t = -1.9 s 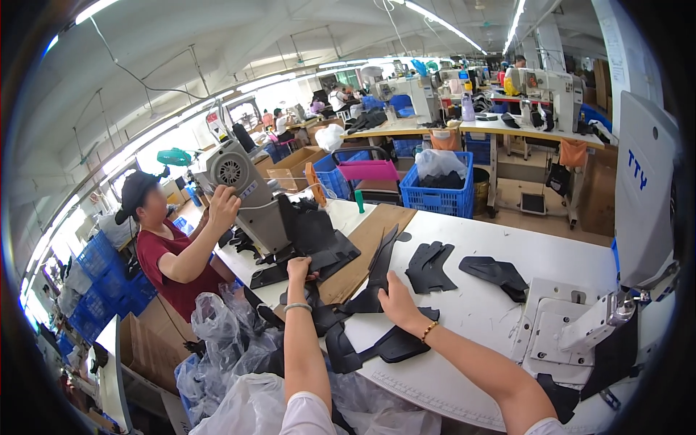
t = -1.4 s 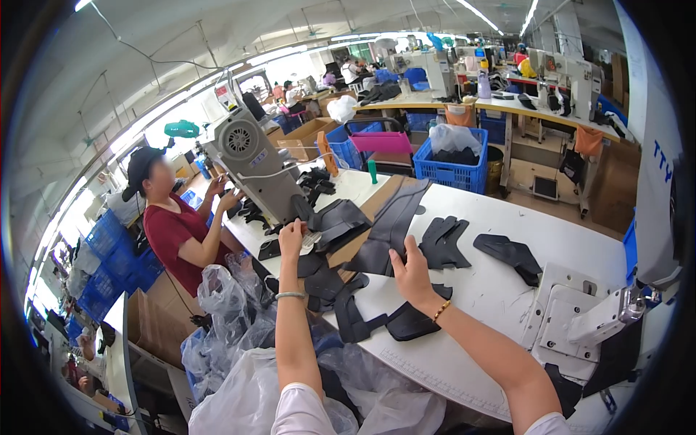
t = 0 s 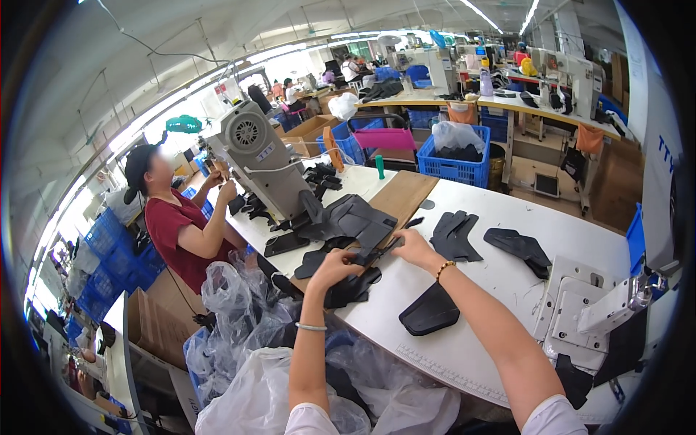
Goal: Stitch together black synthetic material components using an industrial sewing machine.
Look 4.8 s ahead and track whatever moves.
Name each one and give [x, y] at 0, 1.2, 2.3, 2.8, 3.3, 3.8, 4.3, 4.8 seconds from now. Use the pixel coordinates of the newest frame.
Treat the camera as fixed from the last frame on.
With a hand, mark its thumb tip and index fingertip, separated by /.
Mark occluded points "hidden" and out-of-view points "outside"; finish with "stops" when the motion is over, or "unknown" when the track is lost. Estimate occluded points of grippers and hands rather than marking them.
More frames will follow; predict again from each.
large stitched black shoe upper: [359, 231] [343, 233] [354, 210] [350, 224] [350, 218] [341, 220] [387, 221] [387, 221]
broad black shoe upper panel: [624, 346] [624, 346] [624, 346] [624, 346] [624, 346] [624, 346] [613, 348] [639, 343]
forked black synthetic piece: [455, 236] [455, 236] [455, 236] [455, 236] [455, 236] [455, 236] [457, 235] [476, 218]
left hand: [358, 267]/[354, 255] [334, 232]/[331, 252] [334, 208]/[320, 193] [333, 229]/[325, 218] [331, 240]/[333, 224] [315, 241]/[310, 218] [444, 225]/[433, 220] [461, 210]/[452, 198]
right hand: [392, 253]/[393, 235] [355, 307]/[339, 291] [348, 289]/[339, 272] [342, 297]/[334, 282] [341, 352]/[340, 347] [604, 365]/[607, 367] [626, 325]/[635, 316] [656, 308]/[657, 305]

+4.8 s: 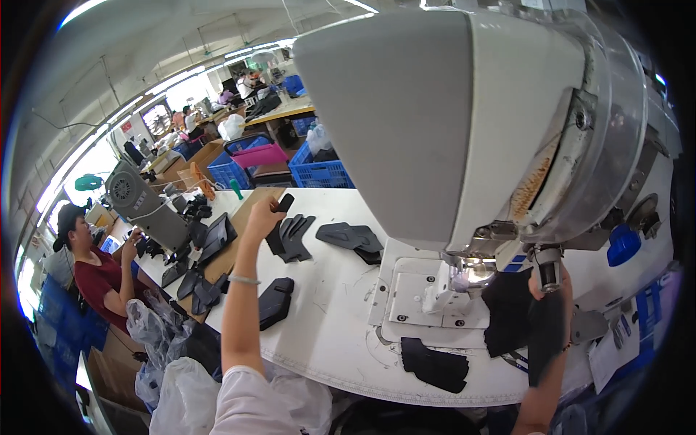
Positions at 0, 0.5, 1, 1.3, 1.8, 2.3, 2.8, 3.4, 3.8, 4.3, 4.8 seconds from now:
broad black shoe upper panel: [520, 318] [481, 324] [480, 323] [481, 323] [483, 321] [482, 323] [486, 317] [483, 320] [483, 326] [486, 325] [486, 319]
forked black synthetic piece: [278, 223] [435, 327] [441, 321] [442, 322] [443, 316] [441, 317] [442, 312] stops
left hand: [286, 215]/[278, 206] [433, 303]/[427, 314] [445, 285]/[437, 294] [445, 286]/[437, 296] [449, 275]/[449, 288] [450, 282]/[452, 284] [445, 267]/[452, 277] [422, 282]/[425, 274] [437, 307]/[449, 299] [438, 303]/[452, 296] [435, 296]/[451, 287]
right hand: [543, 271]/[543, 268] [480, 295]/[485, 288] [476, 295]/[480, 283] [477, 298]/[484, 278] [483, 289]/[487, 284] [494, 306]/[496, 288] [487, 289]/[479, 278] [482, 280]/[485, 267] [479, 275]/[494, 250] [486, 284]/[498, 264] [493, 353]/[499, 305]

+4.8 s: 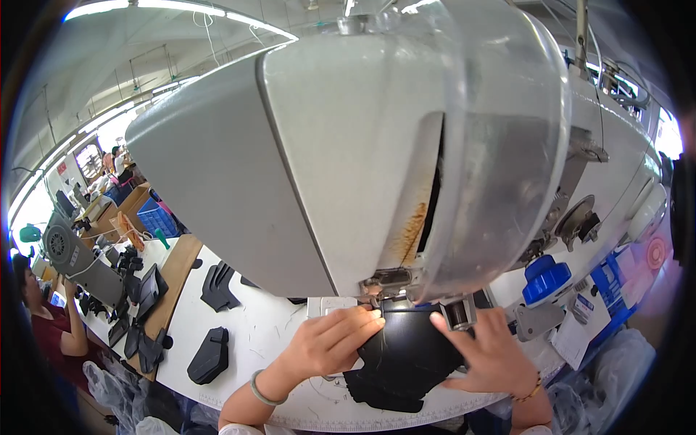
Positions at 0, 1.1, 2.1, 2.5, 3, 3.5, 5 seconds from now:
broad black shoe upper panel: [418, 348] [409, 345] [409, 336] [410, 333] [411, 332] [417, 324] [431, 349]
forked black synthetic piece: [371, 348] [366, 339] hidden hidden hidden hidden [367, 308]
right hand: [441, 372]/[432, 328] [434, 343]/[411, 321] [436, 334]/[423, 319] [455, 330]/[418, 314] [441, 333]/[432, 324] [430, 357]/[405, 328] [432, 315]/[430, 290]

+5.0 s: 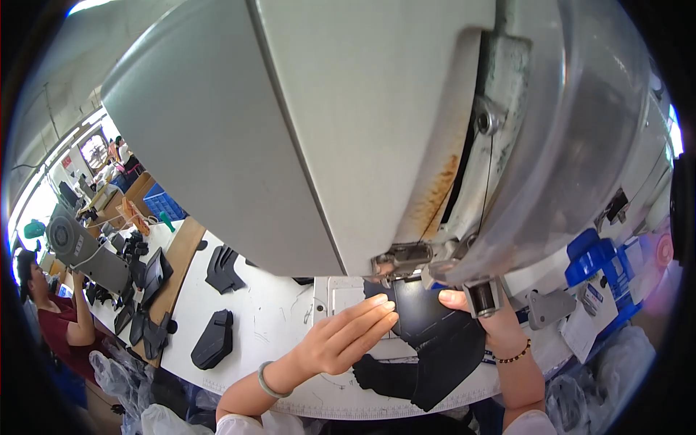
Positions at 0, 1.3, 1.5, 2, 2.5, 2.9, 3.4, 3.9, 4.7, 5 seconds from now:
broad black shoe upper panel: [444, 337] [439, 327] [447, 324] [446, 329] [441, 327] [448, 320] [460, 310] [467, 322] [457, 331] [455, 330]
forked black synthetic piece: [378, 291] hidden hidden hidden hidden hidden hidden [427, 327] [412, 325] [406, 318]
left hand: [369, 319]/[388, 311] [371, 308]/[382, 299] [371, 302]/[385, 288] [372, 305]/[393, 293] [361, 290]/[364, 292] [373, 294]/[368, 294] [314, 298]/[313, 285] [223, 320]/[217, 315] [264, 260]/[243, 249] [248, 256]/[228, 230]
right hand: [446, 300]/[444, 274] [439, 269]/[454, 281] [457, 276]/[455, 288] [488, 309]/[484, 308] [483, 285]/[481, 281] [472, 263]/[471, 256] [477, 258]/[476, 244] [480, 344]/[483, 300] [467, 349]/[469, 317] [468, 329]/[467, 308]

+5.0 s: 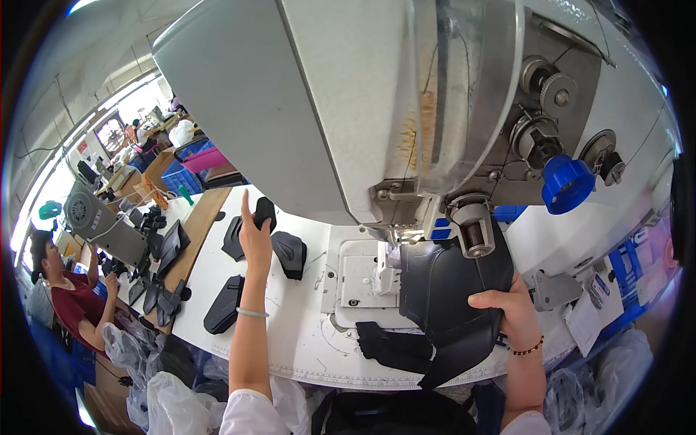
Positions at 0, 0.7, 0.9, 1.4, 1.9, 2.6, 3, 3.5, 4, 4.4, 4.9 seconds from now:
broad black shoe upper panel: [461, 299] [457, 295] [455, 293] [449, 294] [449, 297] [446, 294] [446, 295] [444, 297] [451, 295] stops
elongated angular black synthetic piece: [264, 215] [366, 262] [367, 259] [372, 261] [378, 266] [374, 265] [375, 266] [377, 267] [374, 263] stops
left hand: [267, 223]/[248, 198] [364, 237]/[365, 230] [364, 231]/[364, 221] [393, 261]/[398, 264] [391, 260]/[396, 260] [392, 253]/[398, 254] [391, 254]/[395, 255] [391, 247]/[396, 254] [376, 305]/[387, 304] [386, 302]/[397, 299] [387, 304]/[398, 298]
right hand: [473, 300]/[474, 278] [470, 299]/[473, 281] [472, 299]/[470, 270] [470, 300]/[471, 264] [469, 305]/[469, 269] [465, 295]/[471, 255] [467, 298]/[477, 254] [465, 298]/[477, 249] [474, 286]/[473, 268] [473, 292]/[471, 267] [472, 292]/[472, 262]

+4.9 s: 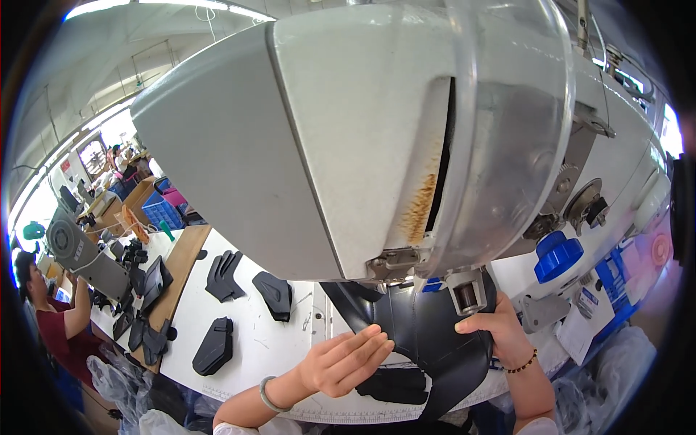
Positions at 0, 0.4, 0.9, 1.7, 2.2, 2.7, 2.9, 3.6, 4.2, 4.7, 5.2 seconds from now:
broad black shoe upper panel: [444, 332] [447, 334] [446, 333] [455, 331] [444, 314] [434, 332] [438, 335] [447, 345] stops
rounded polygonal black synthetic piece: [213, 347] [213, 347] [213, 347] [213, 347] [213, 347] [221, 340] [221, 315] [383, 326] [375, 331] [373, 326] [375, 323]
left hand: [376, 346]/[386, 341] [368, 316]/[379, 315] [364, 311]/[378, 300] [370, 303]/[369, 296] [306, 297]/[310, 282] [215, 325]/[212, 320] [222, 312]/[217, 306] [374, 320]/[388, 308] [374, 318]/[384, 311] [368, 318]/[382, 300] [368, 316]/[382, 298]
right hand: [459, 327]/[456, 299] [458, 293]/[453, 275] [461, 281]/[451, 273] [460, 273]/[459, 254] [447, 318]/[418, 315] [440, 312]/[415, 310] [431, 312]/[411, 311] [422, 327]/[414, 315] [417, 326]/[411, 312] [418, 316]/[409, 303] [415, 314]/[405, 300]

